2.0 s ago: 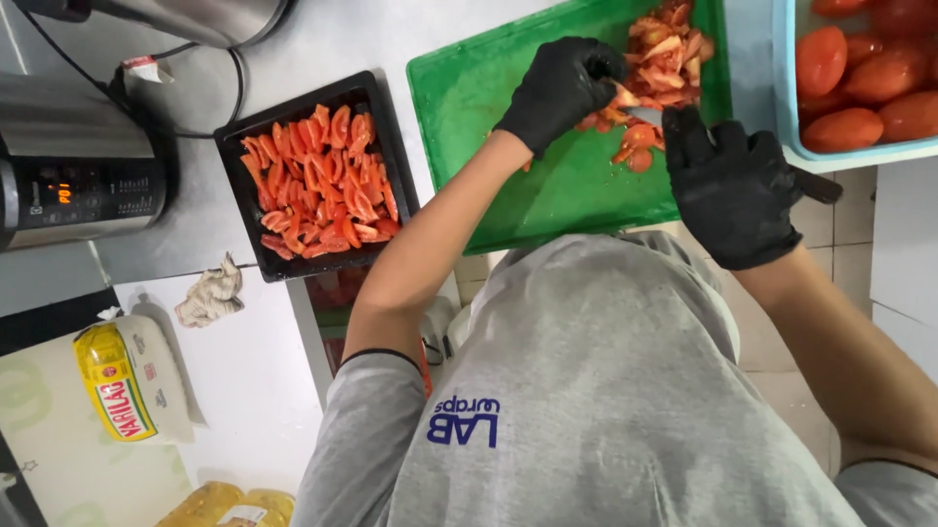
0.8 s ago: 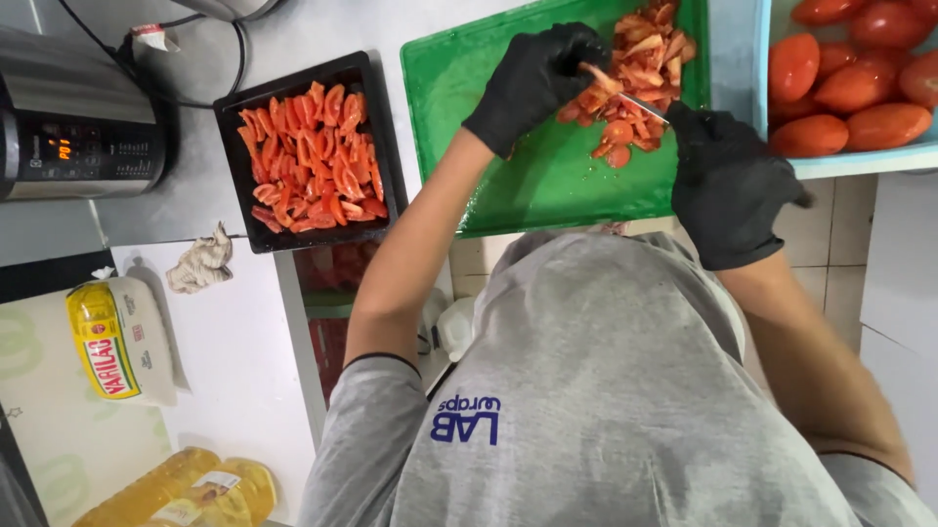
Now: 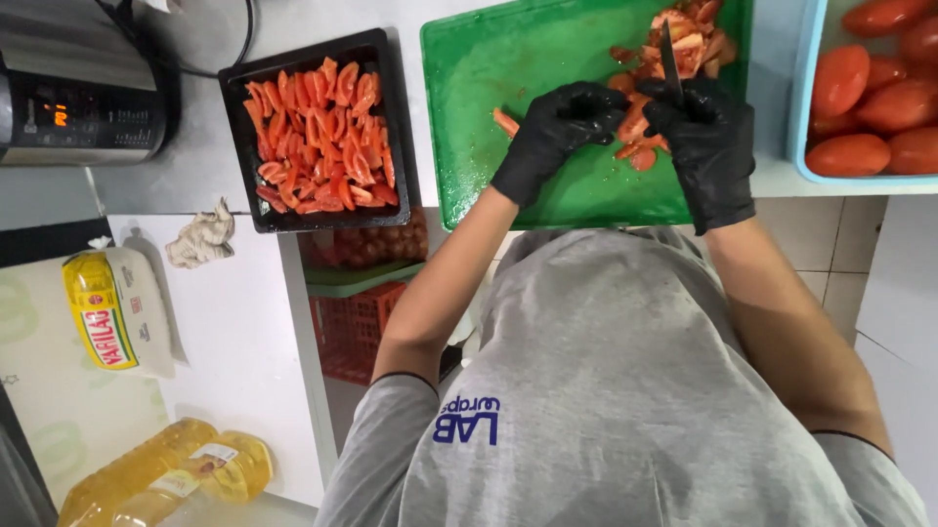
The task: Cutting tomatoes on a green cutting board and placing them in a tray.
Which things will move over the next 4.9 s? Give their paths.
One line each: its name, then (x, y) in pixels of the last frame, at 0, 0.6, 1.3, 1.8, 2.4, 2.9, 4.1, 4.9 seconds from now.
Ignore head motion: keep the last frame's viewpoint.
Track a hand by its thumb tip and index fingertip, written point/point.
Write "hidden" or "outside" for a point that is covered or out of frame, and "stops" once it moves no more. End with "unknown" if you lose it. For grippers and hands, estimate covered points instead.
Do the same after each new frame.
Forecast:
black-handled kitchen knife: (673, 76) (652, 98) (633, 91) (653, 89) (673, 80) (666, 78) (672, 83) (689, 99)
small tomato piece: (630, 100) (610, 68) (607, 57) (624, 46) (636, 44) (636, 44) (640, 45) (621, 45)
left hand: (608, 119)/(614, 95) (601, 94)/(604, 49) (595, 74)/(593, 44) (616, 67)/(614, 35) (630, 61)/(629, 24) (619, 65)/(624, 30) (629, 65)/(632, 24) (608, 67)/(611, 24)
right hand: (653, 109)/(656, 85) (706, 136)/(665, 76) (677, 117)/(663, 69) (696, 119)/(693, 74) (725, 115)/(721, 71) (693, 121)/(705, 63) (698, 120)/(708, 62) (711, 131)/(707, 114)

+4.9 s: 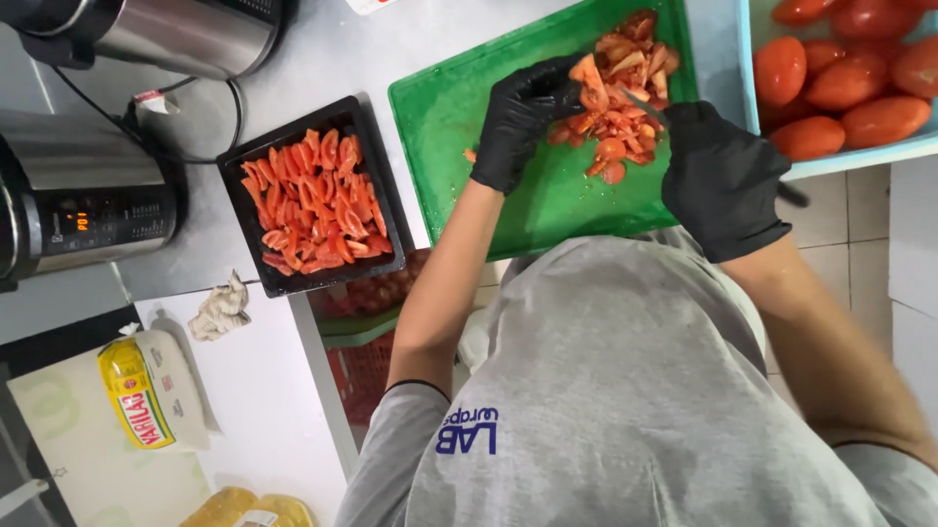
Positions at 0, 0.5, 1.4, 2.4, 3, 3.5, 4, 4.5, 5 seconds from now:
black-handled kitchen knife: (657, 116) (612, 85) (592, 92) (600, 98) (586, 90) (590, 90) (608, 88) (596, 103) (616, 102)
small tomato piece: (588, 76) (604, 98) (597, 99) (578, 98) (580, 96) (585, 92) (559, 90) (569, 96) (582, 86)
left hand: (579, 97)/(575, 59) (596, 122)/(596, 90) (588, 122)/(581, 95) (573, 111)/(571, 87) (582, 111)/(577, 82) (577, 108)/(578, 83) (550, 96)/(554, 66) (561, 104)/(568, 77) (573, 99)/(581, 76)
right hand: (683, 141)/(676, 126) (604, 109)/(616, 106) (600, 105)/(608, 107) (588, 113)/(610, 119) (588, 109)/(589, 91) (591, 113)/(591, 105) (619, 105)/(623, 88) (621, 125)/(639, 115) (631, 130)/(665, 111)

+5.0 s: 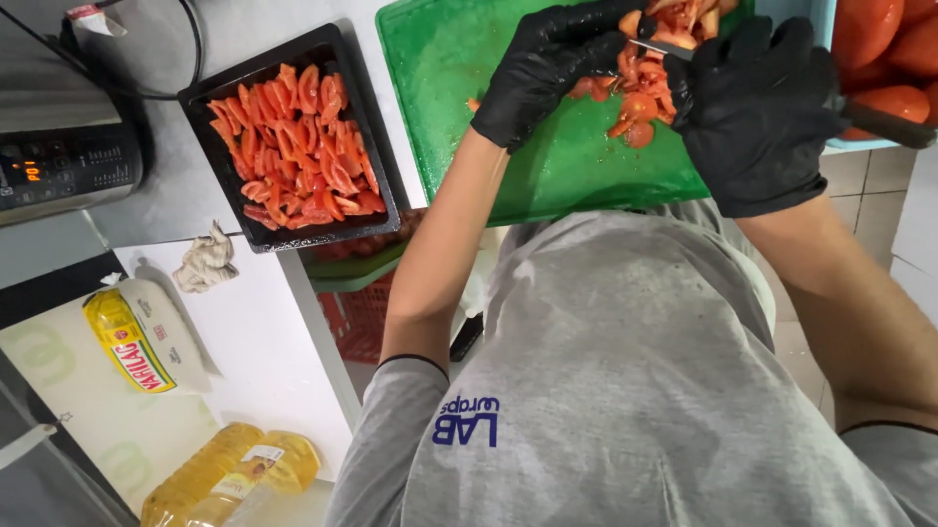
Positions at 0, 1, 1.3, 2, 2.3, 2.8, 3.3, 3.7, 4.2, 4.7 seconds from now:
black-handled kitchen knife: (676, 51) (688, 72) (711, 81) (671, 104) (652, 117) (628, 109) (700, 84) (718, 74) (692, 120) (621, 134)
small tomato piece: (630, 25) (632, 18) (484, 67) hidden hidden hidden hidden hidden hidden hidden
long tomato wedge: (475, 105) (475, 105) (475, 105) (475, 105) (475, 105) (556, 105) (628, 110) (636, 106) (604, 122) (593, 119)
left hand: (617, 43)/(630, 10) (629, 36)/(623, 21) (485, 86)/(467, 57) (345, 86)/(343, 74) (495, 110)/(502, 68) (561, 118)/(552, 87) (590, 98)/(607, 80) (615, 96)/(628, 73) (604, 125)/(605, 104) (581, 132)/(593, 106)
right hand: (691, 90)/(737, 66) (697, 105)/(748, 93) (734, 122)/(755, 112) (692, 139)/(703, 115) (674, 147)/(684, 135) (645, 131)/(634, 114) (659, 111)/(657, 93) (717, 111)/(717, 64) (711, 167)/(692, 125) (667, 173)/(628, 130)

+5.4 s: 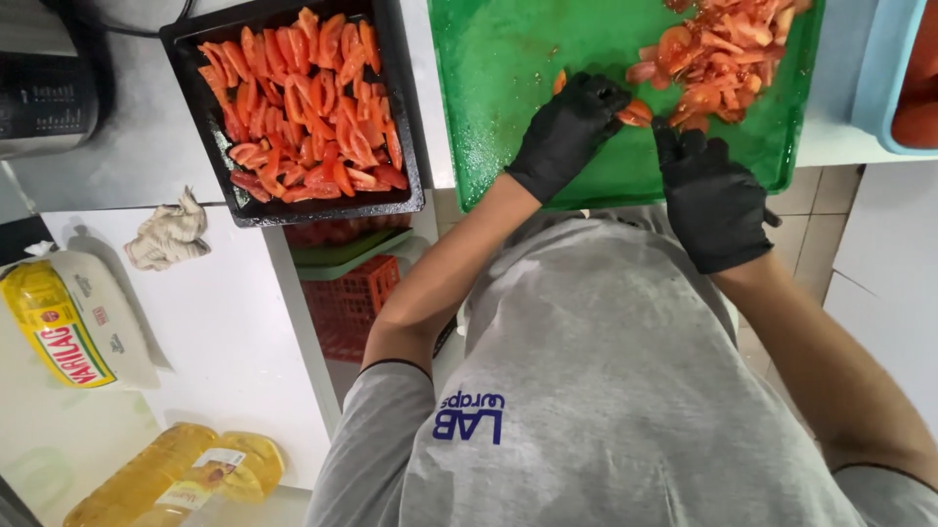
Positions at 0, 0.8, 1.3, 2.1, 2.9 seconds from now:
black-handled kitchen knife: (654, 122) (653, 138) (643, 134) (690, 127) (714, 101)
long tomato wedge: (633, 113) (638, 116) (644, 114) (649, 80) (477, 91)
left hand: (617, 125)/(632, 93) (615, 129)/(625, 103) (626, 122)/(622, 109) (640, 98)/(631, 87) (470, 102)/(460, 92)
right hand: (688, 170)/(665, 119) (681, 206)/(661, 144) (664, 191)/(661, 135) (718, 191)/(704, 128) (749, 165)/(733, 107)

